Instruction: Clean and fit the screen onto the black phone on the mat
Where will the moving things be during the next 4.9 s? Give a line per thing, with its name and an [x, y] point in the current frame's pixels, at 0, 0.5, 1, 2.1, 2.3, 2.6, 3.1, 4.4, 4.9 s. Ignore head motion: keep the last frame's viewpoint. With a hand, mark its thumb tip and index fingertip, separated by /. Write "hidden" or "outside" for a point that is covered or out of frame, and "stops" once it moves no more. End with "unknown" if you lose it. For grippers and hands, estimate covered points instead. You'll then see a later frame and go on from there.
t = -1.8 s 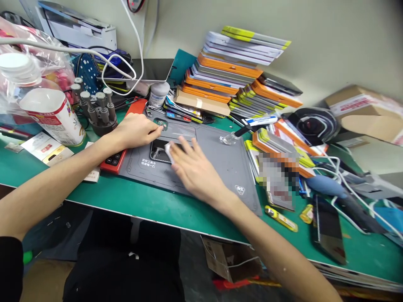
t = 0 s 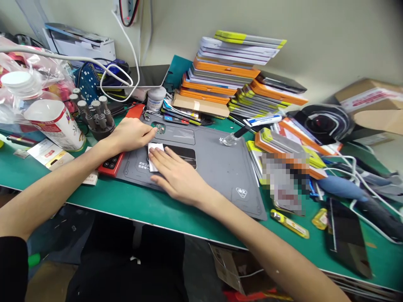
white cleaning wipe: [154, 154] [158, 144] [152, 157] [186, 148] [180, 155] [195, 154] [198, 161] [195, 175] [173, 162]
right hand: [151, 171]/[149, 150] [151, 171]/[149, 149] [147, 181]/[144, 157] [170, 163]/[176, 151] [170, 168]/[173, 156] [182, 160]/[185, 153] [190, 167]/[191, 169] [199, 161]/[204, 176] [174, 168]/[168, 160]

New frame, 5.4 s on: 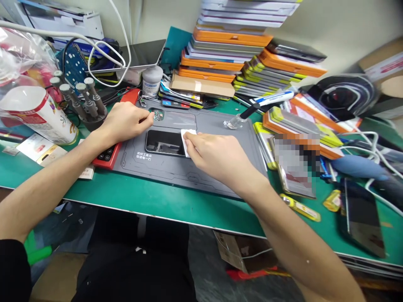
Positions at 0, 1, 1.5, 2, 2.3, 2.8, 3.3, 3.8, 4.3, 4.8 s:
white cleaning wipe: [187, 139] [195, 141] [178, 144] [181, 132] [173, 139] [173, 135] [179, 133] [170, 141] [154, 143] [154, 135]
left hand: [150, 116]/[139, 129] [151, 115]/[136, 130] [152, 116]/[138, 131] [152, 117]/[137, 131] [152, 117]/[136, 131] [152, 118]/[138, 133] [153, 117]/[136, 131] [154, 118]/[140, 133] [153, 116]/[143, 131] [146, 108]/[140, 123]
right hand: [191, 142]/[190, 147] [181, 150]/[182, 148] [178, 151]/[175, 144] [178, 150]/[175, 140] [177, 155]/[170, 143] [175, 154]/[169, 141] [174, 152]/[170, 139] [161, 160]/[158, 146] [149, 167]/[149, 147] [149, 162]/[150, 139]

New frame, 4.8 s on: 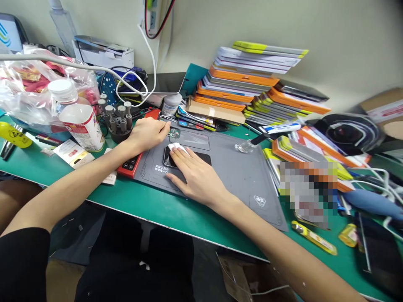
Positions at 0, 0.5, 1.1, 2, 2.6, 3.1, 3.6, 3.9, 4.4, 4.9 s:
white cleaning wipe: [175, 148] [168, 161] [205, 155] [223, 171] [261, 178] stops
clear glass screen panel: [190, 139] [190, 139] [190, 139] [190, 139] [190, 139] [197, 133] [192, 136] [196, 131] [202, 128] [198, 130]
left hand: [169, 123]/[160, 136] [166, 123]/[158, 137] [165, 124]/[161, 130] [170, 134]/[174, 120] [170, 138]/[178, 115] [170, 137]/[178, 117] [169, 136]/[176, 120] [177, 135]/[180, 110] [185, 135]/[184, 111] [179, 136]/[179, 115]
right hand: [168, 172]/[170, 151] [160, 188]/[160, 161] [185, 168]/[193, 149] [215, 171]/[206, 159] [229, 137]/[220, 130] [225, 139]/[220, 126] [214, 147]/[209, 130] [220, 144]/[215, 131] stops

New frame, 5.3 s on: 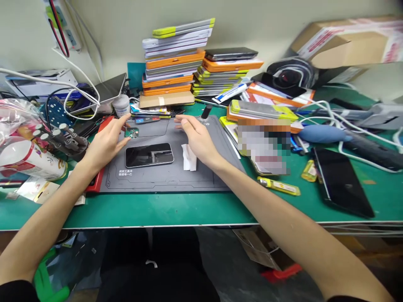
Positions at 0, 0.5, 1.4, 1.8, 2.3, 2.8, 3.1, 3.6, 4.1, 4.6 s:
clear glass screen panel: [149, 129] [148, 134] [148, 139] [148, 150] [150, 153] stops
left hand: [127, 138]/[130, 114] [127, 143]/[136, 126] [121, 134]/[127, 117] [138, 155]/[135, 126] [141, 166]/[142, 138] [142, 166]/[142, 140] stops
right hand: [179, 118]/[173, 118] [178, 123]/[165, 127] [168, 149]/[167, 132] [163, 157]/[162, 138] [163, 162]/[160, 143] stops

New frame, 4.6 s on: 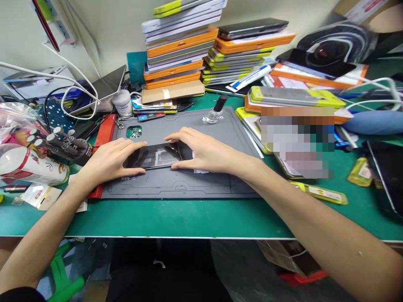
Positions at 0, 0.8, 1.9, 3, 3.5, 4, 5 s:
white cleaning wipe: [200, 170] [200, 170] [200, 170] [200, 170] [200, 170] [200, 170] [195, 157]
left hand: [144, 171]/[144, 145] [144, 170]/[145, 143] [144, 170]/[147, 144] [144, 170]/[147, 140] [144, 170]/[149, 139] [144, 170]/[152, 154] [143, 169]/[151, 154]
right hand: [168, 168]/[162, 144] [169, 168]/[161, 146] [169, 167]/[161, 146] [169, 168]/[164, 146] [170, 169]/[163, 147] [169, 168]/[162, 147] [190, 151]/[194, 153]

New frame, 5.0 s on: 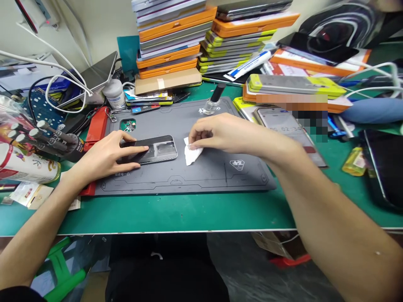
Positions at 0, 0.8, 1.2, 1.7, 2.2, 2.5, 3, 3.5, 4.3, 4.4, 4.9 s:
white cleaning wipe: [192, 151] [179, 149] [179, 153] [183, 163] [181, 161] [179, 153] [182, 163] [182, 161] [174, 151] [174, 154] [183, 170]
left hand: [138, 165]/[147, 149] [140, 166]/[148, 148] [141, 166]/[144, 140] stops
right hand: [187, 145]/[191, 146] [178, 143]/[170, 146] [178, 147]/[174, 152] [181, 159]/[181, 167] [180, 155]/[175, 160] [178, 146]/[169, 148] [182, 157]/[174, 163] [180, 154]/[169, 157] [171, 148]/[162, 149] [172, 150]/[164, 153] [181, 163]/[172, 167]

